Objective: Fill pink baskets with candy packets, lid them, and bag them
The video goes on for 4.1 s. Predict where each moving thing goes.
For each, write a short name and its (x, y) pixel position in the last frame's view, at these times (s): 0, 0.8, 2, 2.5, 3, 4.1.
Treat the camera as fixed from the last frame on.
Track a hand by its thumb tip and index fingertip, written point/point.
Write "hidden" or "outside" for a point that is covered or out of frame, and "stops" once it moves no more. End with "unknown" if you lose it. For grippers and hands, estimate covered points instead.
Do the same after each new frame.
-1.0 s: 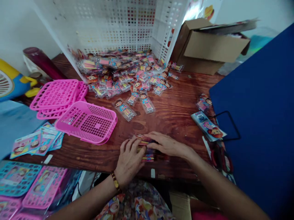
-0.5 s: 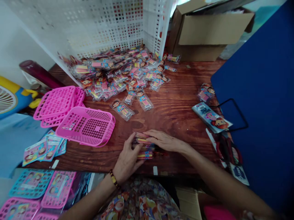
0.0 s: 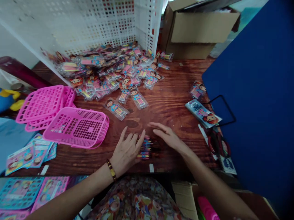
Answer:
stack of candy packets: (147, 148) (148, 146) (149, 147) (147, 146) (147, 144) (138, 146)
cartoon candy packet: (139, 99) (146, 100) (152, 122) (152, 112) (148, 111) hidden
pink cartoon candy packet: (124, 96) (129, 98) (137, 109) (149, 121) (141, 110) hidden
left hand: (141, 155)/(146, 130) (142, 157)/(143, 136) (143, 157)/(143, 136) (141, 156)/(143, 136) (142, 157)/(143, 136) (141, 153)/(138, 137)
right hand: (151, 133)/(145, 127) (126, 104)/(126, 96) (143, 107)/(138, 104) (152, 113)/(148, 114) (147, 113)/(146, 110) (142, 156)/(134, 131)

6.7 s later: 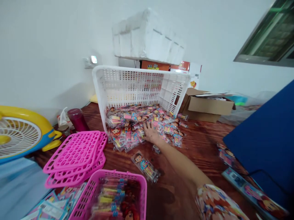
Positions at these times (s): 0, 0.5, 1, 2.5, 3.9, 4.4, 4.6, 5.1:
bunch of loose candy packets: (158, 133) (162, 135) (168, 157) (172, 176) (169, 187) stops
handful of candy packets: (126, 137) (126, 137) (126, 137) (126, 137) (131, 136) (125, 137) (129, 132) (166, 145)
right hand: (144, 137)/(144, 124) (161, 132)/(154, 127) (194, 191)/(179, 174) (194, 188)/(189, 177) (151, 134)/(149, 131) (134, 131)/(139, 128) (138, 126)/(140, 122) (176, 143)/(174, 138)

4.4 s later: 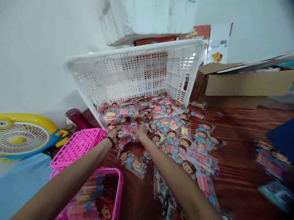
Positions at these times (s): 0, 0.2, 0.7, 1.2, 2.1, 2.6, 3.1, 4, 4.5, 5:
bunch of loose candy packets: (172, 189) (172, 189) (172, 189) (172, 189) outside outside outside hidden hidden hidden
handful of candy packets: (128, 133) (130, 128) (172, 144) (179, 152) (173, 177) (171, 181) stops
left hand: (121, 123)/(123, 125) (122, 118)/(125, 119) (162, 143)/(163, 144) (166, 152)/(163, 155) outside/(170, 199) outside outside outside outside outside
right hand: (131, 127)/(139, 123) (134, 122)/(138, 117) (179, 142)/(179, 135) (213, 163)/(217, 151) (182, 193)/(181, 188) outside outside outside outside outside

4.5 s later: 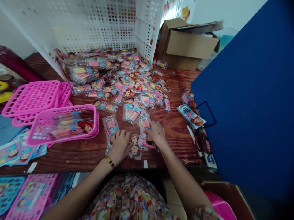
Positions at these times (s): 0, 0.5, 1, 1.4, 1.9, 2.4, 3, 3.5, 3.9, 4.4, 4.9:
stack of pink candy packets: (146, 130) (171, 126) (158, 134) (124, 148) (136, 135) (124, 135) (138, 120) (142, 125) (137, 134) (135, 135) (143, 137)
yellow cartoon candy packet: hidden hidden hidden hidden hidden hidden (130, 109) (130, 108) (134, 116) (132, 127) hidden
left hand: (131, 142)/(132, 135) (147, 141)/(147, 136) (155, 150)/(155, 145) (108, 151)/(106, 148) (118, 146)/(122, 137) (106, 144)/(112, 142) (126, 123)/(128, 115) (131, 112)/(125, 112) (127, 124)/(126, 116) (131, 129)/(133, 128) (141, 130)/(143, 131)
right hand: (146, 131)/(150, 126) (167, 126)/(171, 120) (155, 134)/(157, 129) (125, 155)/(125, 144) (132, 138)/(135, 130) (128, 138)/(128, 131) (145, 123)/(136, 110) (149, 127)/(144, 122) (145, 133)/(135, 122) (141, 130)/(139, 129) (146, 135)/(145, 129)

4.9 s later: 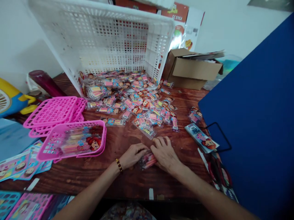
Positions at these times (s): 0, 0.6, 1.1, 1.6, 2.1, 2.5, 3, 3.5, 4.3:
stack of pink candy packets: (149, 159) (152, 159) (146, 168) (139, 163) (142, 168) (146, 177) (146, 175) (144, 178) (135, 167)
pink cartoon candy packet: hidden (133, 132) (136, 138) hidden hidden hidden hidden hidden hidden
left hand: (147, 150)/(150, 152) (131, 141)/(133, 139) (129, 146)/(131, 143) (131, 159)/(136, 150) (143, 177)/(135, 153) (141, 180)/(145, 158) (143, 185)/(144, 159) (140, 186)/(145, 169) (130, 178)/(133, 153)
right hand: (153, 156)/(152, 149) (159, 161)/(157, 155) (152, 168)/(150, 162) (145, 167)/(140, 150) (147, 178)/(141, 157) (148, 180)/(145, 164) (148, 175)/(149, 180) (152, 185)/(148, 166) (138, 177)/(136, 161)

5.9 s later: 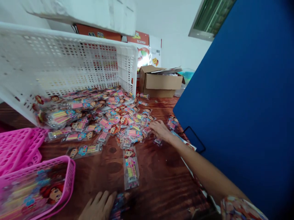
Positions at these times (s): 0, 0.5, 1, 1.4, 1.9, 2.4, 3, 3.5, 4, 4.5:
stack of pink candy packets: hidden hidden hidden (120, 208) (122, 211) (121, 211) (121, 211) (122, 211) (122, 212) (120, 216)
candy packet with red-haired girl: (131, 167) (131, 167) (131, 167) (131, 167) (131, 167) (135, 149) (139, 164) (158, 169) (168, 213) (148, 213)
pink cartoon candy packet: (158, 139) (159, 136) (154, 139) (138, 165) (129, 173) (134, 151) (137, 165) (156, 168) (159, 203) (145, 215)
right hand: (151, 132)/(148, 131) (154, 125)/(151, 123) (159, 137)/(156, 136) (143, 159)/(138, 159) (134, 168)/(132, 163) (141, 155)/(136, 146) (144, 168)/(140, 158) (164, 174)/(161, 166) (168, 207)/(164, 199) (145, 197)/(145, 197)

